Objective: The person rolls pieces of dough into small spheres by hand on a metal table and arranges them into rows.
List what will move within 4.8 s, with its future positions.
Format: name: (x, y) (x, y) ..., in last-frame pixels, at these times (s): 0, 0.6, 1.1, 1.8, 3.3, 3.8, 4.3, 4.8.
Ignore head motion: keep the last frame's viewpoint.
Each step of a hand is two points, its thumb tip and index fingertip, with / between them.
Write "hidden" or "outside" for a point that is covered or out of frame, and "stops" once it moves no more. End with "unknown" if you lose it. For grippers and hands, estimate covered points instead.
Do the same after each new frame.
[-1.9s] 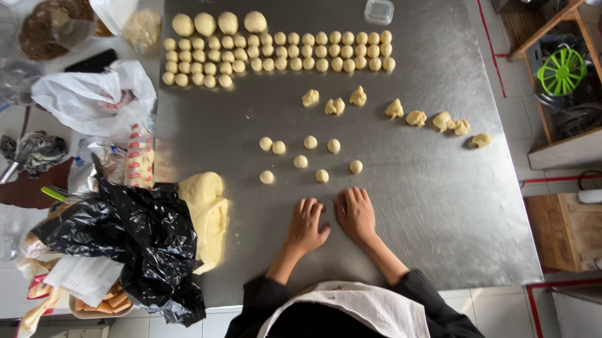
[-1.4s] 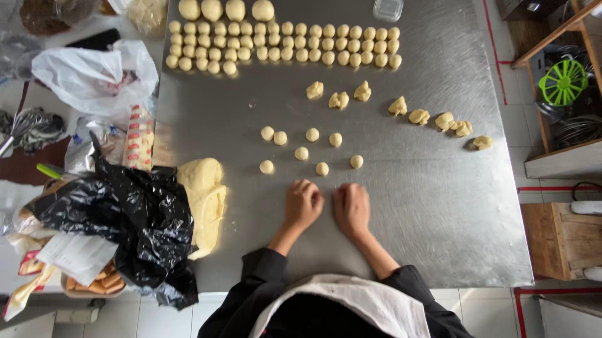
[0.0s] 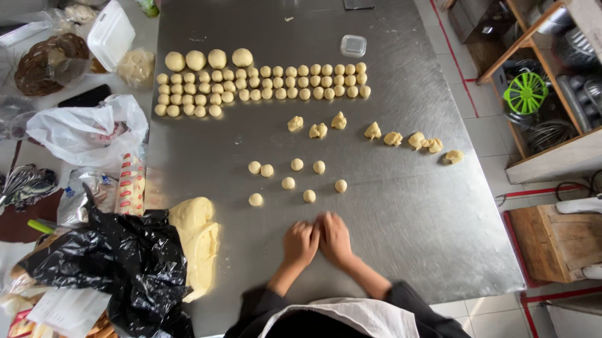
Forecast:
small dough piece: hidden hidden hidden hidden (282, 253) (233, 180) (232, 187) (232, 187)
small dough piece: hidden hidden (353, 249) hidden (341, 256) (326, 230) (336, 175) (336, 175)
small dough piece: (318, 131) (318, 131) (318, 131) (318, 131) (318, 131) (318, 131) (318, 131) (330, 171)
left hand: (313, 229)/(307, 235) (291, 230)/(284, 239) (284, 225)/(278, 234) (307, 219)/(301, 229) (297, 247)/(283, 235) (242, 179)/(233, 176) (225, 186)/(227, 182) (268, 160)/(260, 153)
right hand: (322, 229)/(323, 223) (348, 239)/(346, 232) (351, 230)/(350, 224) (325, 228)/(325, 222) (333, 258)/(338, 243) (328, 253)/(328, 227) (344, 167)/(350, 163) (329, 175)/(332, 163)

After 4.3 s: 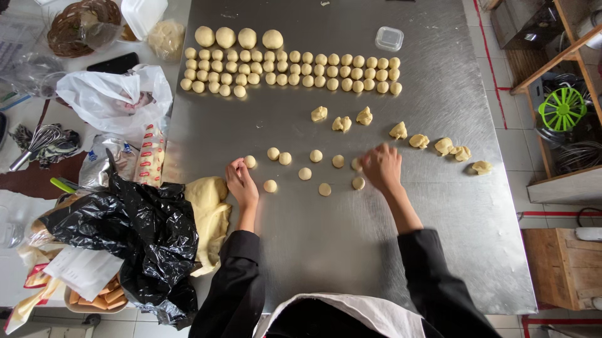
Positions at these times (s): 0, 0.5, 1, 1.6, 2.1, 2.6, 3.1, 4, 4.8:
small dough piece: (341, 124) (349, 160) (368, 247) (368, 257) (368, 265) hidden hidden (369, 248) hidden
small dough piece: (319, 114) (319, 114) (331, 160) hidden hidden hidden hidden hidden hidden
left hand: (241, 163)/(243, 159) (286, 142)/(279, 133) (329, 166)/(330, 157) (308, 243)/(301, 238) (306, 240)/(299, 242) (302, 230)/(296, 232) (299, 213)/(294, 220) (305, 218)/(298, 223) (309, 225)/(303, 231)
right hand: (362, 157)/(368, 153) (347, 163)/(351, 151) (357, 239)/(363, 230) (366, 250)/(371, 244) (367, 244)/(371, 239) (364, 225)/(366, 222) (360, 219)/(363, 214) (367, 222)/(368, 219) (360, 240)/(358, 234)

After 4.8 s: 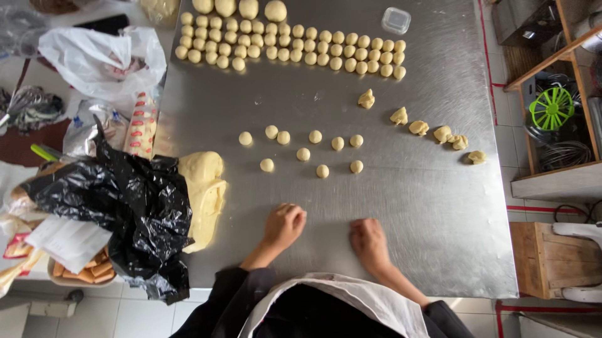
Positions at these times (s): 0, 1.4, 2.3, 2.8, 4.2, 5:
small dough piece: hidden hidden (336, 109) (339, 124) stops
small dough piece: (366, 100) (366, 100) (366, 100) (345, 178) hidden hidden
small dough piece: (399, 116) (399, 116) (402, 123) (408, 200) hidden hidden
left hand: (304, 209)/(298, 215) (297, 189)/(293, 194) (353, 120)/(345, 112) (345, 184)/(340, 177) (322, 225)/(312, 228) (331, 207)/(323, 212)
right hand: (354, 226)/(354, 221) (366, 200)/(367, 197) (381, 133)/(390, 119) (387, 201)/(394, 190) (348, 231)/(349, 225) (344, 212)/(345, 208)

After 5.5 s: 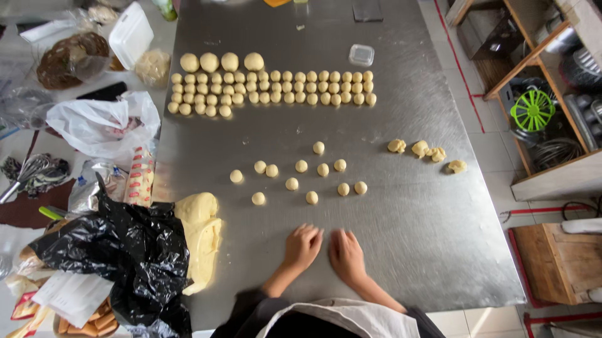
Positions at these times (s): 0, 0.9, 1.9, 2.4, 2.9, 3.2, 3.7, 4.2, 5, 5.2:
small dough piece: hidden hidden hidden (290, 229) (291, 157) stops
small dough piece: hidden hidden hidden (356, 238) (360, 171) stops
small dough piece: (396, 146) (396, 146) (396, 146) (396, 146) (390, 150) (338, 170) (299, 244) hidden hidden hidden
left hand: (317, 230)/(310, 239) (320, 227)/(314, 231) (302, 223)/(296, 230) (300, 230)/(290, 215) (301, 155)/(292, 153) (326, 173)/(323, 166) (310, 238)/(307, 241) (313, 230)/(309, 228) (308, 223)/(299, 232) (310, 239)/(301, 249)
right hand: (337, 242)/(338, 236) (336, 236)/(336, 230) (353, 235)/(353, 228) (350, 235)/(357, 221) (379, 153)/(385, 144) (352, 174)/(356, 159) (418, 156)/(415, 146) (336, 235)/(335, 225) (349, 220)/(353, 219) (348, 248)/(348, 244)

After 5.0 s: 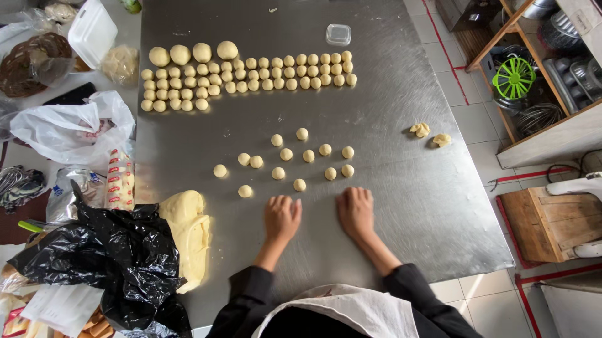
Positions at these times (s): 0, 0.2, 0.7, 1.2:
left hand: (300, 209)/(292, 219) (303, 225)/(295, 235) (294, 224)/(287, 234) (295, 213)/(286, 224)
right hand: (341, 202)/(345, 201) (341, 230)/(341, 226) (345, 231)/(344, 227) (351, 211)/(351, 209)

